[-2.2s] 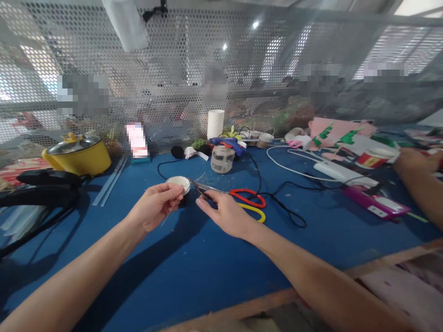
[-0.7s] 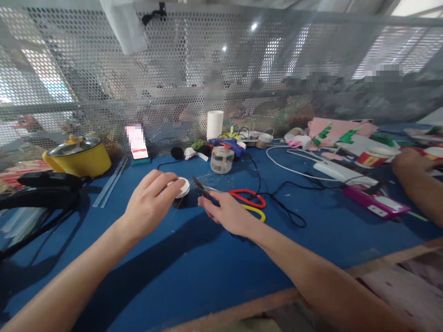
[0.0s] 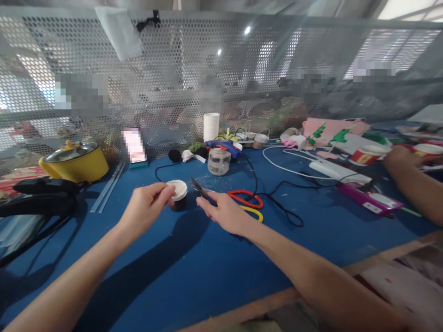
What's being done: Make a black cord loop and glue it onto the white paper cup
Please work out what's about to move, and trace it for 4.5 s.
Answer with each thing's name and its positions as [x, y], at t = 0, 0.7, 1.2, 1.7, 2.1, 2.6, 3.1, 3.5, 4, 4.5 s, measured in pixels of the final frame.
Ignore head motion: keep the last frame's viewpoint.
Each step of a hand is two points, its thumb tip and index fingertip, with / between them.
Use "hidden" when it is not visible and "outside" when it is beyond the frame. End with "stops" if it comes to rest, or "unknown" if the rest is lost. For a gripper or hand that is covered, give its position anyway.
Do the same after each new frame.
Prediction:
dark-handled pliers: [204, 193] [201, 201] [201, 201] [197, 201] [202, 195] [198, 203] [202, 195] [199, 201] stops
thin silver wire: [174, 193] [185, 188] [182, 191] [184, 188] [165, 187] [184, 189] [171, 189] [183, 190] [182, 192] [184, 189]
left hand: [175, 187]/[176, 196] [183, 190]/[184, 200] [177, 194]/[178, 193] [182, 189]/[177, 199] [161, 177]/[164, 178] [179, 191]/[177, 196] [171, 186]/[171, 184] [175, 197]/[181, 196] [177, 200]/[181, 197] [183, 190]/[178, 204]
right hand: [197, 199]/[200, 209] [195, 203]/[196, 209] [193, 205]/[201, 218] [190, 210]/[191, 210] [195, 201]/[199, 212] [192, 209]/[197, 218] [195, 201]/[198, 212] [192, 209]/[198, 220] stops

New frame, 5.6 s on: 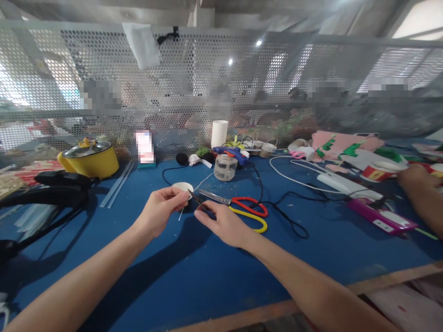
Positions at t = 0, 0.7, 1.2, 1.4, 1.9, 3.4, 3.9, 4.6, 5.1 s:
dark-handled pliers: [203, 207] [203, 206] [208, 201] [205, 204] [208, 198] [206, 201] [205, 204] stops
left hand: [191, 192]/[187, 199] [189, 193]/[187, 199] [184, 195]/[189, 194] [188, 196]/[188, 199] [182, 193]/[191, 191] [183, 196]/[190, 195] [193, 194]/[191, 203] [187, 194]/[185, 199] [188, 189]/[184, 199]
right hand: [196, 211]/[197, 215] [196, 210]/[197, 216] [200, 205]/[202, 215] [198, 208]/[200, 217] [201, 203]/[201, 211] [198, 206]/[201, 216] [198, 208]/[197, 210] stops

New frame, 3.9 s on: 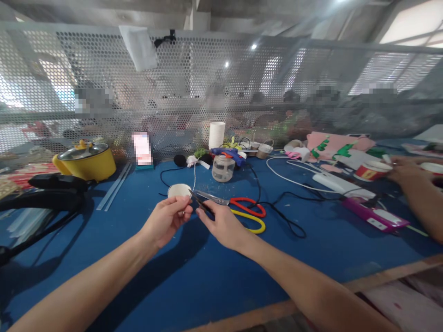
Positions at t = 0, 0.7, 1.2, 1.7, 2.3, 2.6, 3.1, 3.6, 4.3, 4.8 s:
left hand: [191, 195]/[190, 205] [185, 196]/[184, 200] [187, 191]/[183, 201] [182, 197]/[184, 197] [183, 199]/[188, 192] [184, 193]/[182, 199] [183, 197]/[187, 193] [189, 194]/[185, 202] [190, 194]/[186, 201] [185, 196]/[183, 202]
right hand: [197, 209]/[196, 212] [195, 210]/[196, 218] [196, 212]/[197, 217] [195, 210]/[198, 222] [198, 207]/[201, 217] [197, 209]/[202, 220] [199, 205]/[201, 215] [199, 207]/[203, 215] [197, 209]/[202, 219] [196, 210]/[204, 220]

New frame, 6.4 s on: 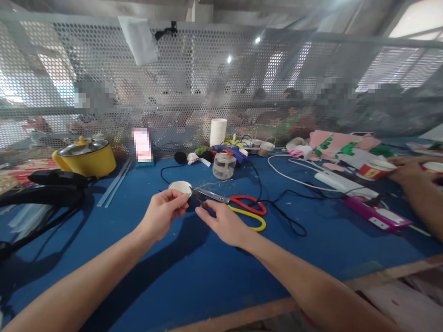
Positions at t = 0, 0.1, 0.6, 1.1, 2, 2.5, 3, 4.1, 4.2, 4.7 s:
dark-handled pliers: [204, 203] [204, 204] [203, 204] [203, 204] [204, 204] [198, 221] [207, 204] [209, 195] [209, 194] [204, 202]
thin silver wire: [192, 192] [192, 193] [192, 190] [191, 191] [193, 189] [182, 205] [181, 184] [192, 191] [191, 190] [185, 193]
left hand: [188, 195]/[185, 201] [190, 196]/[186, 201] [193, 195]/[187, 198] [185, 198]/[187, 202] [191, 193]/[188, 201] [186, 203]/[204, 197] [173, 184]/[181, 182] [193, 201]/[193, 208] [192, 201]/[191, 208] [188, 189]/[184, 200]
right hand: [197, 207]/[203, 217] [198, 207]/[200, 214] [196, 208]/[203, 218] [195, 209]/[200, 220] [197, 207]/[197, 211] [196, 230]/[194, 244] [197, 210]/[194, 204] [201, 200]/[200, 206] [200, 199]/[199, 208] [195, 208]/[196, 200]

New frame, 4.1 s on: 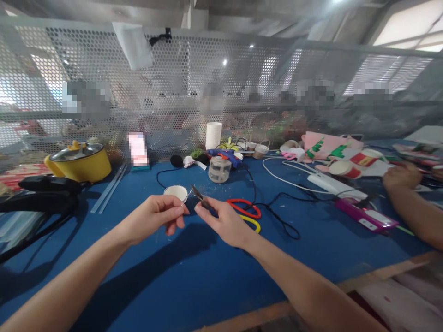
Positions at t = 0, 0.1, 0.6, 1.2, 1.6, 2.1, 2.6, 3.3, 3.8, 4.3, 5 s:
dark-handled pliers: [204, 201] [204, 200] [199, 208] [204, 208] [203, 207] [201, 209] [201, 211] stops
thin silver wire: [187, 198] [186, 197] [180, 200] [180, 201] [183, 202] [183, 201] [184, 202] [162, 256] [186, 205] [161, 250] [187, 206]
left hand: [187, 209]/[187, 215] [186, 209]/[186, 215] [183, 197]/[179, 207] [182, 196]/[185, 202] [183, 201]/[185, 204] [181, 204]/[183, 204] [182, 204]/[183, 207] [189, 211]/[185, 215] [186, 207]/[185, 211] [190, 209]/[186, 215] [188, 206]/[186, 212]
right hand: [196, 207]/[195, 212] [195, 206]/[194, 214] [189, 215]/[191, 206] [195, 218]/[196, 204] [195, 217]/[196, 207] [193, 220]/[195, 211] [193, 219]/[195, 216] [201, 220]/[199, 210] [196, 219]/[197, 216] [200, 220]/[198, 205] [197, 218]/[197, 213]

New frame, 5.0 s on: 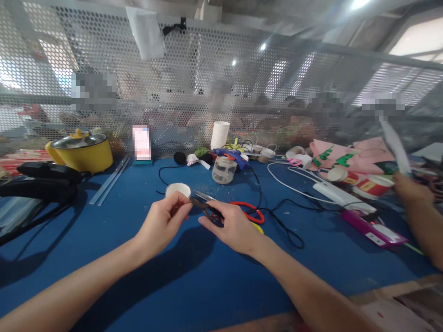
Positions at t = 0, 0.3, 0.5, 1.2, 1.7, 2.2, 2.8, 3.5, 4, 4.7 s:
dark-handled pliers: [208, 210] [208, 209] [208, 210] [209, 214] [208, 210] [210, 210] [213, 219] [210, 213] stops
thin silver wire: [190, 204] [190, 208] [189, 209] [168, 248] [169, 246] [168, 241] [162, 262] [193, 209] [190, 201] [192, 205]
left hand: [192, 205]/[189, 210] [194, 204]/[191, 213] [196, 206]/[191, 214] [193, 211]/[189, 215] [192, 203]/[190, 213] [192, 202]/[190, 209] [194, 215]/[192, 220] [194, 207]/[189, 212] stops
right hand: [200, 218]/[200, 212] [201, 220]/[200, 205] [202, 221]/[201, 209] [200, 225]/[201, 213] [200, 222]/[201, 209] [201, 219]/[204, 213] [204, 231]/[203, 219] [201, 224]/[202, 215] [200, 219]/[201, 217] [203, 220]/[203, 216]

